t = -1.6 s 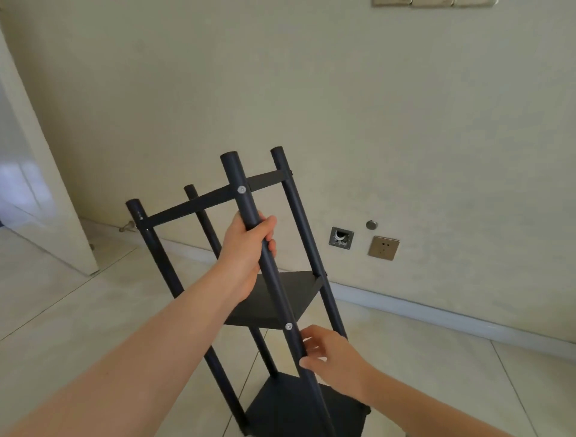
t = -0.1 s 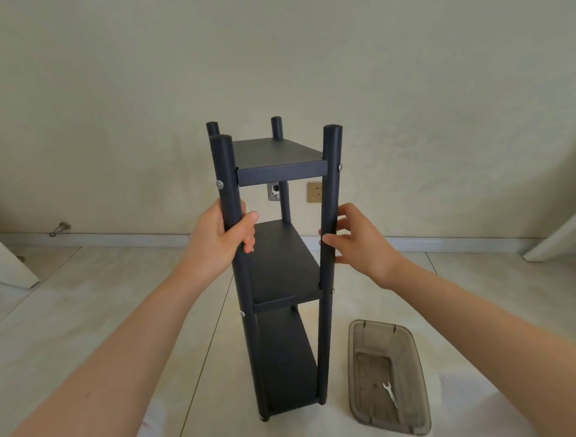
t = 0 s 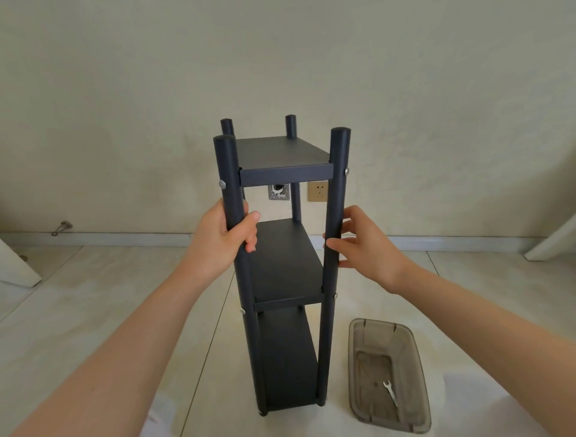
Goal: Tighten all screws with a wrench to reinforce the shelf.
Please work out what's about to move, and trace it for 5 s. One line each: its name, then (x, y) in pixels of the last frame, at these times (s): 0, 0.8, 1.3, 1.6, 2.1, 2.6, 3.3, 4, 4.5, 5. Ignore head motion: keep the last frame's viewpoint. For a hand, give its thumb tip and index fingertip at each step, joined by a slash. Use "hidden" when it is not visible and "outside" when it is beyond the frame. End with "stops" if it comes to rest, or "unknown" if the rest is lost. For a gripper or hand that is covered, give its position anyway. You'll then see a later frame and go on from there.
black three-tier shelf: (284, 268) (288, 263) (285, 271) (280, 270) (270, 277) (272, 281) (283, 270) (288, 262) (291, 257) (300, 257)
left hand: (253, 213)/(244, 220) (252, 240)/(243, 248) (243, 276)/(238, 268) (237, 274)/(231, 266) (221, 241)/(218, 226) (217, 235)/(212, 219) (300, 249)/(293, 222) (286, 233)/(289, 216) (279, 237)/(286, 218) (291, 241)/(295, 222)
right hand: (329, 237)/(331, 219) (322, 269)/(326, 244) (320, 274)/(314, 254) (313, 269)/(307, 250) (303, 235)/(301, 210) (285, 219)/(286, 195) (286, 196)/(284, 182) (365, 333)/(366, 340) (387, 391)/(389, 390) (392, 386)/(393, 377)

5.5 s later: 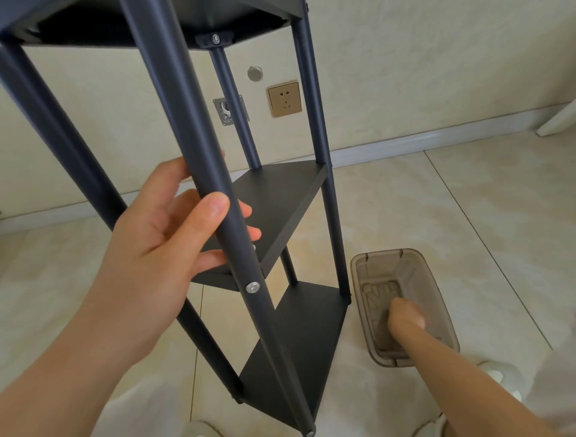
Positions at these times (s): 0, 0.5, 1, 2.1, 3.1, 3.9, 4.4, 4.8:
black three-tier shelf: (252, 221) (258, 220) (240, 219) (197, 248) (245, 261) (232, 266) (235, 265) (229, 271)
small silver wrench: hidden hidden hidden (174, 157) outside outside outside (93, 38)
left hand: (216, 198)/(226, 157) (226, 201)/(241, 165) (215, 184)/(218, 185) (168, 157)/(166, 189) (212, 157)/(207, 194) (156, 152)/(188, 201) (158, 156)/(183, 199) (153, 164)/(174, 203)
right hand: (405, 319)/(398, 316) (407, 324)/(399, 319) (396, 313)/(388, 314) (238, 174)/(234, 182) (199, 76)/(174, 105) (155, 61)/(159, 102) (151, 58)/(163, 98) (177, 94)/(176, 132)

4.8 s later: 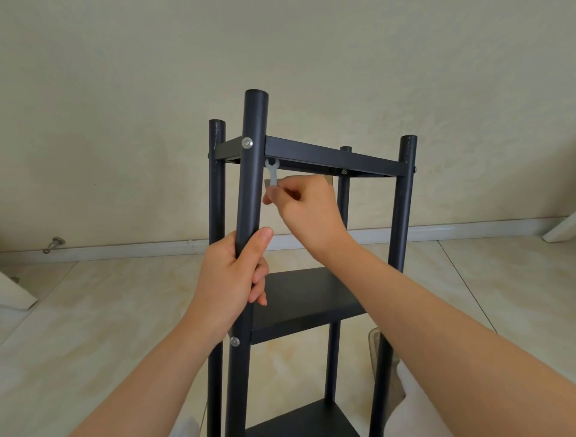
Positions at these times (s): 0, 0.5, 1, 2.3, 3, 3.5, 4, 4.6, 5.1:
black three-tier shelf: (297, 302) (293, 303) (290, 304) (291, 306) (293, 310) (296, 312) (290, 308) (274, 305) (271, 301)
small silver wrench: (273, 178) (268, 176) (258, 174) (267, 176) (258, 171) (285, 183) (308, 193) (376, 193) (360, 198)
left hand: (269, 230)/(266, 254) (262, 233)/(258, 260) (258, 237)/(254, 265) (257, 235)/(252, 267) (258, 238)/(253, 269) (260, 242)/(254, 275) (245, 242)/(235, 271) (215, 245)/(203, 277) (206, 251)/(197, 260)
right hand: (275, 190)/(270, 211) (267, 181)/(262, 205) (255, 180)/(253, 208) (265, 183)/(259, 206) (255, 176)/(255, 206) (254, 173)/(257, 203) (305, 203)/(303, 220) (367, 200)/(370, 203) (349, 210)/(344, 217)

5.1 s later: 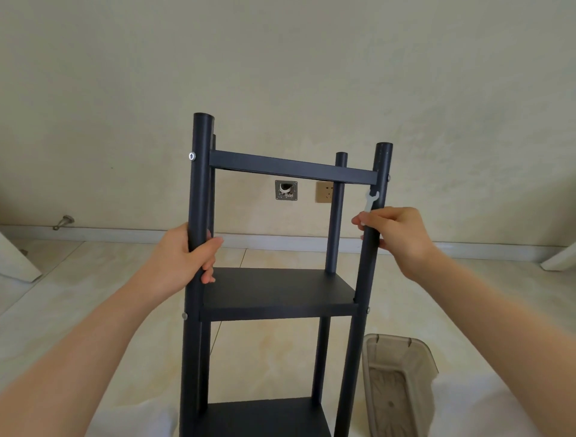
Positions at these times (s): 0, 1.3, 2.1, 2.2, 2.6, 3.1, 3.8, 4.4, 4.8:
black three-tier shelf: (277, 292) (276, 301) (282, 298) (284, 299) (306, 307) (313, 314) (316, 313) (318, 313) (320, 315)
small silver wrench: (370, 205) (314, 211) (301, 188) (304, 188) (308, 182) (314, 196) (307, 176) (305, 177) (302, 172)
left hand: (221, 238)/(211, 246) (203, 246)/(178, 241) (316, 245)/(304, 272) (318, 243)/(300, 270) (319, 238)/(293, 278) (281, 216)/(295, 271) (283, 221)/(294, 272) stops
right hand: (358, 215)/(352, 220) (304, 226)/(298, 231) (291, 207)/(278, 212) (293, 205)/(279, 210) (298, 202)/(284, 206) (314, 213)/(310, 230) (305, 182)/(295, 202) (300, 182)/(301, 216) (294, 176)/(309, 210)

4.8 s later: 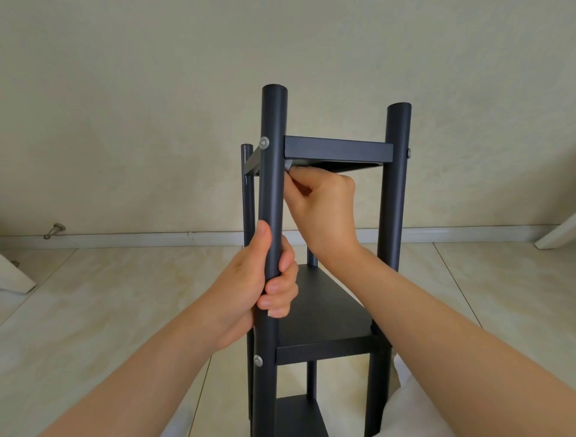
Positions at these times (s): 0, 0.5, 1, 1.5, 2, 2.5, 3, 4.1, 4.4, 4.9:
black three-tier shelf: (313, 311) (310, 311) (317, 313) (323, 314) (316, 313) (318, 314) (321, 315) (316, 313) (305, 306) (286, 300)
small silver wrench: (288, 166) (298, 173) (303, 170) (299, 171) (296, 173) (303, 168) (293, 171) (304, 178) (330, 176) (346, 177)
left hand: (268, 219)/(285, 270) (269, 216)/(285, 268) (276, 218)/(291, 271) (280, 220)/(293, 273) (271, 217)/(285, 269) (273, 209)/(287, 270) (269, 218)/(285, 271) (275, 218)/(278, 268) (275, 219)/(269, 258) (258, 220)/(241, 253)
right hand: (281, 171)/(297, 204) (298, 179)/(298, 208) (302, 175)/(300, 208) (289, 173)/(305, 207) (295, 179)/(300, 208) (301, 173)/(299, 202) (293, 176)/(287, 208) (307, 185)/(308, 212) (333, 185)/(339, 216) (337, 187)/(324, 195)

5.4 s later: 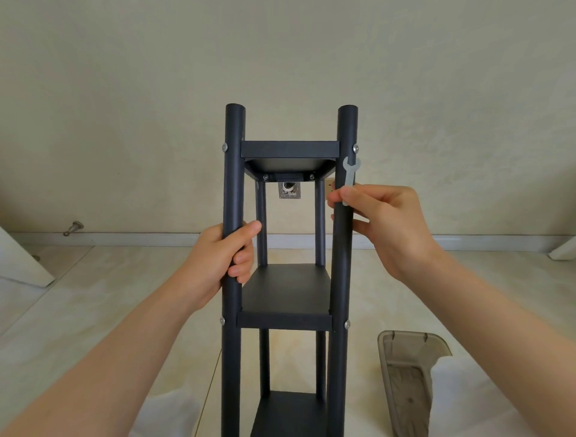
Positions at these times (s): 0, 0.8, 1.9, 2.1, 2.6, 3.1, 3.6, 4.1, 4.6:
black three-tier shelf: (286, 296) (294, 282) (299, 287) (308, 295) (305, 299) (307, 299) (304, 298) stops
small silver wrench: (349, 180) (315, 176) (283, 180) (286, 183) (306, 202) (296, 185) (286, 181) (283, 182) (280, 182)
left hand: (262, 223)/(239, 251) (234, 214)/(232, 222) (289, 230)/(296, 254) (287, 232)/(296, 258) (297, 244)/(297, 262) (299, 248)/(297, 260) (291, 249)/(284, 263) (291, 252)/(280, 266) (285, 253)/(275, 264)
right hand: (341, 192)/(330, 198) (309, 195)/(295, 195) (279, 198)/(265, 199) (283, 200)/(268, 201) (303, 214)/(301, 236) (293, 192)/(292, 219) (284, 187)/(290, 219) (274, 186)/(277, 214) (279, 191)/(279, 217)

